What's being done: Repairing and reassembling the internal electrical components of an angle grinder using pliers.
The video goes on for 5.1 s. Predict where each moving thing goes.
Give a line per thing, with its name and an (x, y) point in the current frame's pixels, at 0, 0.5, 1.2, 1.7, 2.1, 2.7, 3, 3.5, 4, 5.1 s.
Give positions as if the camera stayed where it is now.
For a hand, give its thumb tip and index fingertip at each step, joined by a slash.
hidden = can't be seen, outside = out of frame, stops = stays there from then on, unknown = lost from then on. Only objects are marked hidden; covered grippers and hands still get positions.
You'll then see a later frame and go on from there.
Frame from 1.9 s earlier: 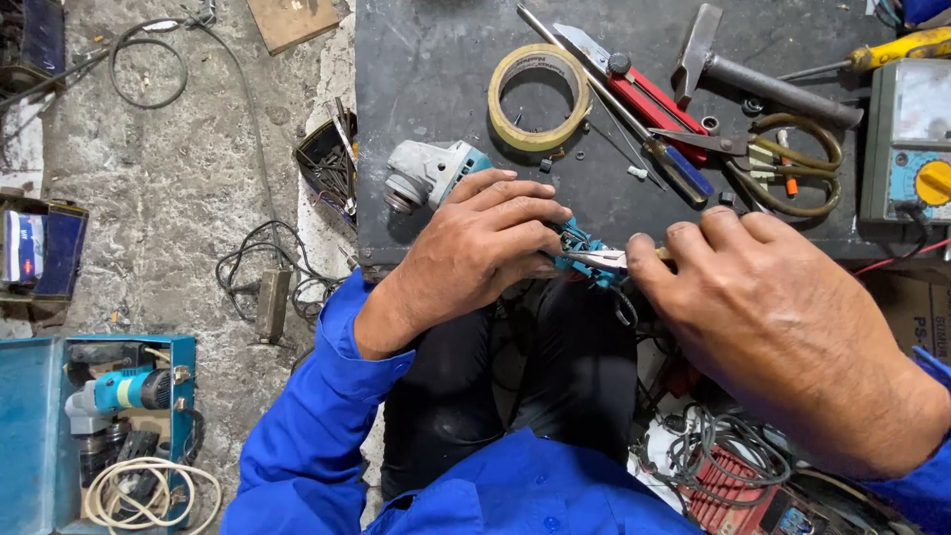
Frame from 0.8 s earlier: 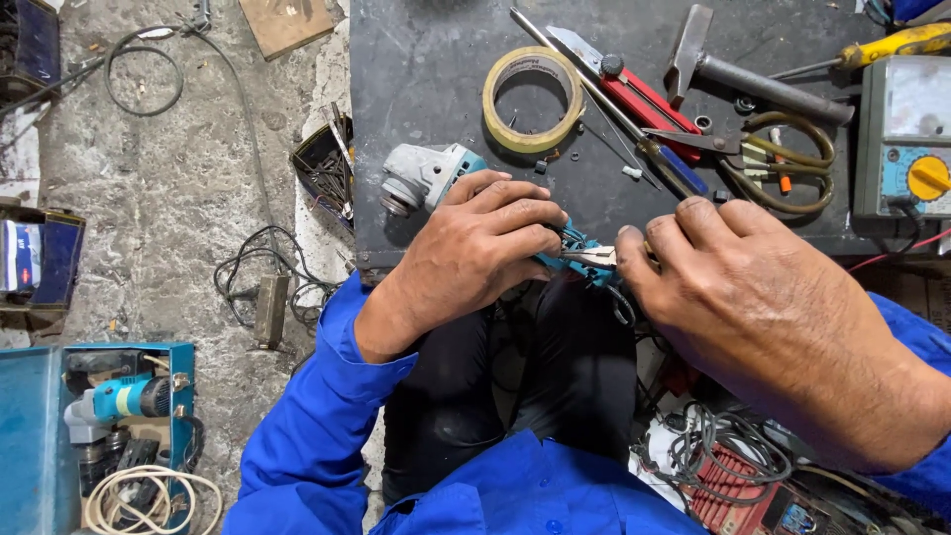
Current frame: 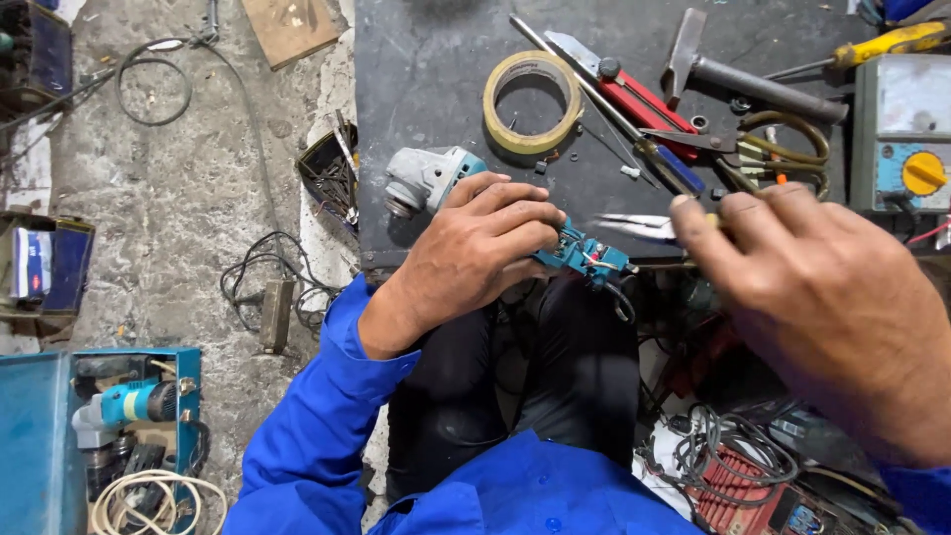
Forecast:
teal angle grinder: (498, 215) (500, 214) (508, 218) (505, 216) (506, 224) (503, 246) (500, 227) (499, 234) (499, 214) (495, 226)
yellow and black needle-nose pliers: (681, 229) (682, 225) (648, 183) (654, 193) stops
left hand: (558, 270)/(552, 242) (559, 267)/(548, 242) (529, 274)/(556, 200) (524, 267)/(554, 190) (505, 265)/(541, 182) (475, 263)/(496, 231) (476, 253)/(511, 193) (496, 278)/(517, 207) (501, 266)/(539, 179) (532, 262)/(529, 196)
right hand: (717, 257)/(688, 200) (751, 261)/(689, 210) (625, 206)/(662, 171) (588, 294)/(610, 232) (576, 295)/(608, 238) (586, 305)/(604, 253) (604, 263)/(614, 240) (614, 274)/(607, 255) (761, 243)/(769, 226) (718, 206)/(722, 199)

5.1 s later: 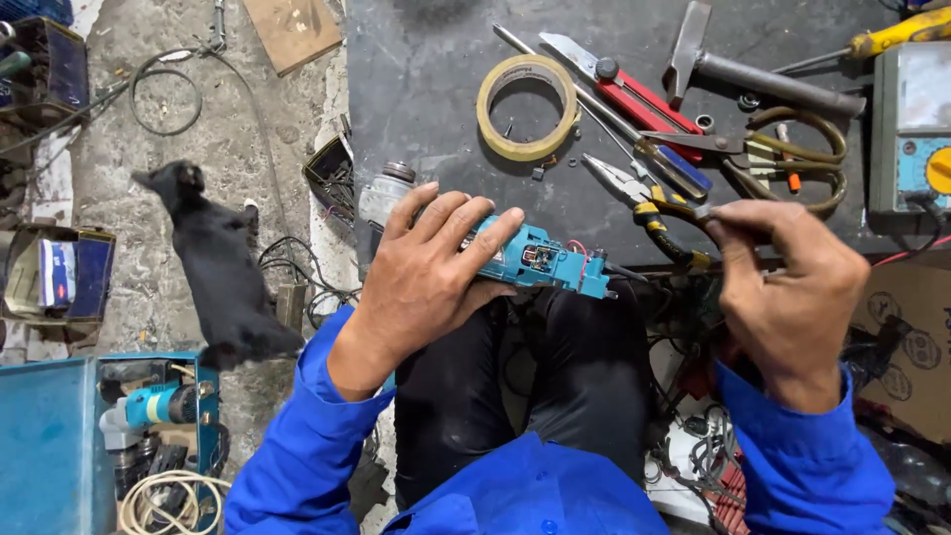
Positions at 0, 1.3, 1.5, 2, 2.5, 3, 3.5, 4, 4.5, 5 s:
small carbon brush: (703, 213) (555, 236) (552, 241) (536, 238) (526, 242) (526, 251) hidden hidden hidden hidden
left hand: (522, 278)/(517, 212) (547, 283)/(510, 201) (546, 282)/(510, 200) (536, 257)/(529, 233) (526, 250)/(525, 242) (498, 240)/(514, 220) (500, 241)/(513, 223) (499, 242)/(513, 230) (525, 275)/(521, 249) (521, 265)/(528, 256)
right hand: (716, 216)/(720, 209) (563, 245)/(557, 242) (562, 239)/(560, 233) (566, 231)/(544, 241) (539, 246)/(536, 244) (547, 243)/(534, 250) (543, 253)/(529, 257) (571, 254)/(533, 256) (639, 222)/(621, 196) (722, 177)/(721, 148)

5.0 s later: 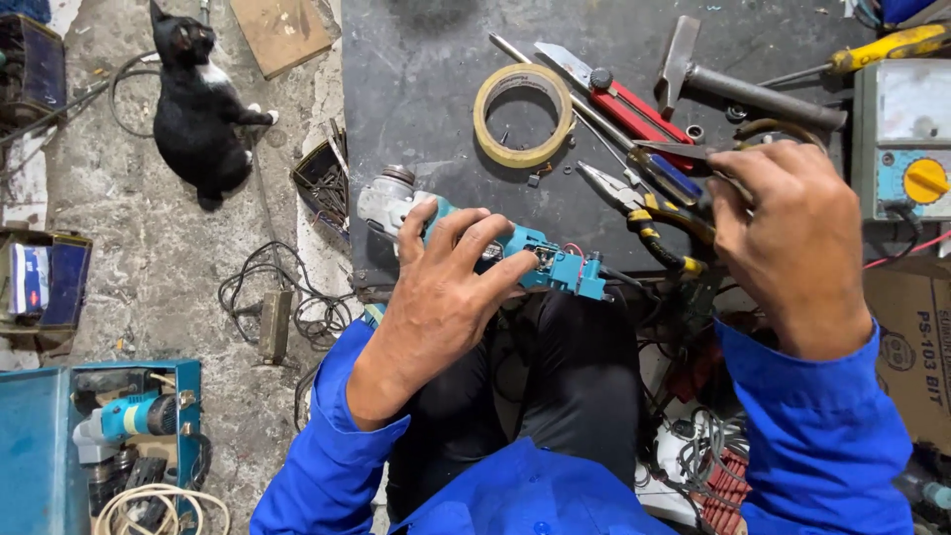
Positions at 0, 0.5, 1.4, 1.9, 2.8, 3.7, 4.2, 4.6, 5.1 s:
thin metal rod: (605, 144) (605, 144) (605, 144) (605, 144) (587, 134) (653, 106) (656, 208) (623, 234) (603, 253)
long screwdriver with blue handle: (603, 126) (603, 126) (603, 126) (603, 126) (585, 94) (602, 112) stops
left hand: (521, 270)/(529, 261) (510, 269)/(545, 271) (520, 279)/(548, 277) (518, 281)/(545, 279) (509, 283)/(500, 293) (523, 272)/(526, 263) stops
right hand: (716, 185)/(714, 157) (668, 217)/(667, 195) (754, 216)/(762, 194) (664, 191)/(659, 187) (616, 156)/(633, 143) (727, 135)/(706, 117) (592, 233)/(607, 226) (574, 248)/(572, 240) (561, 260)/(556, 250)

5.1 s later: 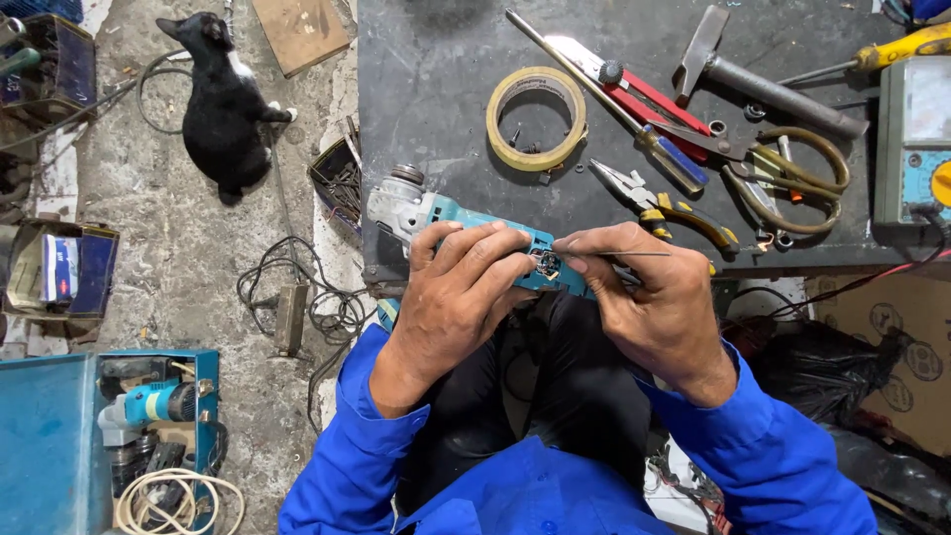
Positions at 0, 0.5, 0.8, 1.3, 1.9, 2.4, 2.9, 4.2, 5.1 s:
yellow and black needle-nose pliers: (657, 207) (657, 207) (657, 207) (657, 207) (657, 207) (657, 207) (657, 207) (695, 219) (657, 276)
thin metal rod: (612, 253) (621, 217) (621, 207) (625, 202) (625, 212) (641, 185) (610, 170) (605, 193) (605, 193)
left hand: (535, 283)/(530, 260) (537, 281)/(530, 261) (536, 283)/(532, 261) (536, 280)/(531, 262) (533, 276)/(539, 256) (537, 279)/(537, 261) (562, 278)/(554, 268) (544, 244)/(546, 253) (554, 249)/(541, 253)
right hand: (570, 259)/(565, 249) (577, 240)/(576, 233) (575, 231)/(568, 232) (578, 230)/(578, 231) (580, 234)/(578, 228) (643, 201)/(640, 174) (628, 204)/(635, 185) (709, 237)/(698, 192) (740, 279)/(676, 243)

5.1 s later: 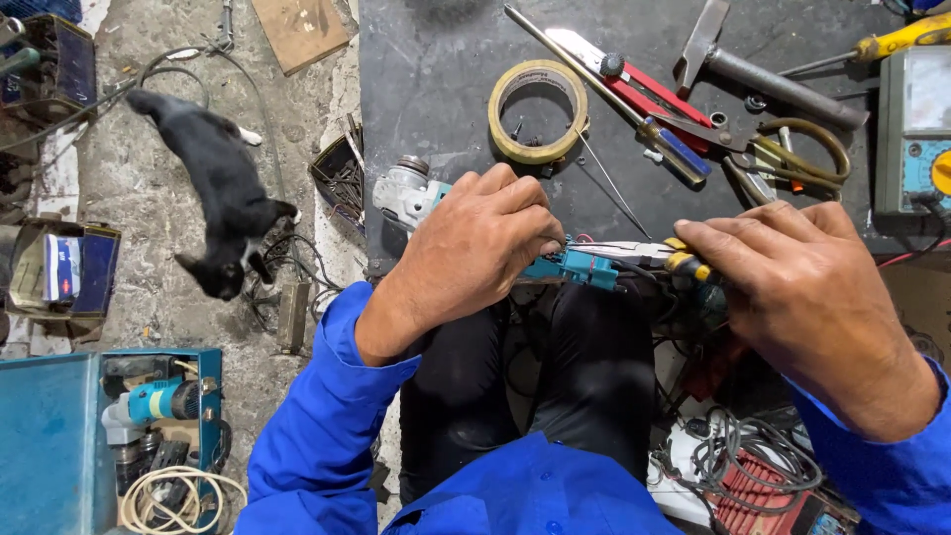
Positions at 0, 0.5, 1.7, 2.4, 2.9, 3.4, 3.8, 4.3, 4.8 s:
yellow and black needle-nose pliers: (666, 256) (661, 262) (637, 272) (632, 269) (631, 269) (623, 271) (612, 274) (604, 279) (599, 278)
left hand: (560, 238)/(547, 242) (558, 240)/(546, 240) (548, 288)/(553, 236) (547, 289)/(552, 237) (544, 290)/(551, 236) (545, 289)/(551, 236) (532, 293)/(535, 256) (534, 288)/(530, 257) (541, 291)/(525, 261)
right hand: (745, 266)/(681, 231) (741, 287)/(672, 230) (718, 282)/(646, 240) (707, 283)/(642, 236) (700, 275)/(639, 235) (686, 279)/(632, 235) (671, 273)/(637, 243) (667, 265)/(655, 259) (656, 279)/(635, 246)

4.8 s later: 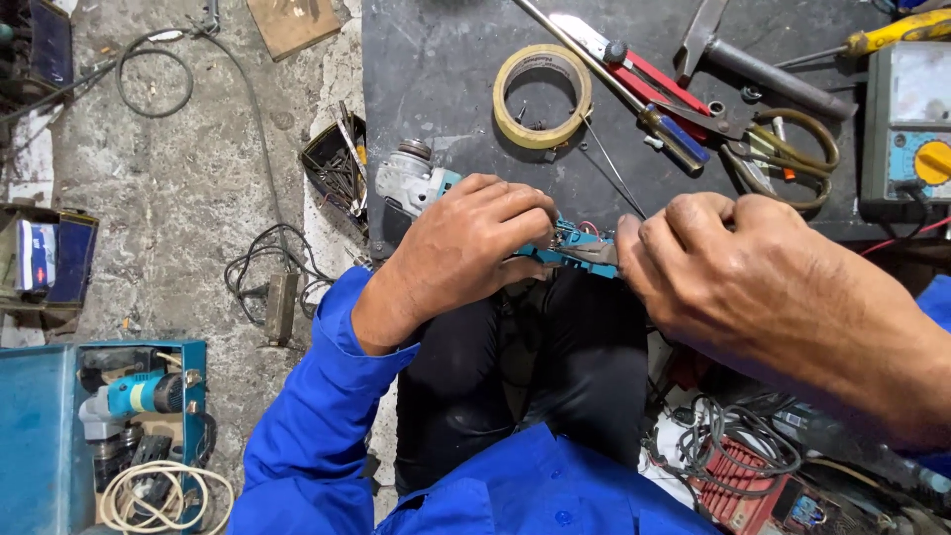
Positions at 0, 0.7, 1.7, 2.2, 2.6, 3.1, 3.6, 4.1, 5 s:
teal angle grinder: (495, 218) (500, 215) (507, 217) (508, 214) (503, 210) (497, 212) (478, 225) (474, 229) (478, 238)
yellow and black needle-nose pliers: (612, 254) (739, 145) (674, 154) stops
left hand: (548, 272)/(535, 241) (551, 254)/(552, 241) (559, 262)/(558, 233) (555, 262)/(567, 206) (457, 275)/(439, 263) (502, 287)/(481, 250) (457, 257)/(483, 265) (463, 256)/(476, 257) (464, 229)/(492, 235)
right hand: (667, 256)/(647, 225) (722, 181)/(737, 128) (576, 271)/(588, 214) (577, 267)/(591, 216) (574, 266)/(594, 224) (557, 265)/(565, 205) (517, 294)/(540, 240) (517, 319)/(542, 254) (508, 333)/(536, 251)

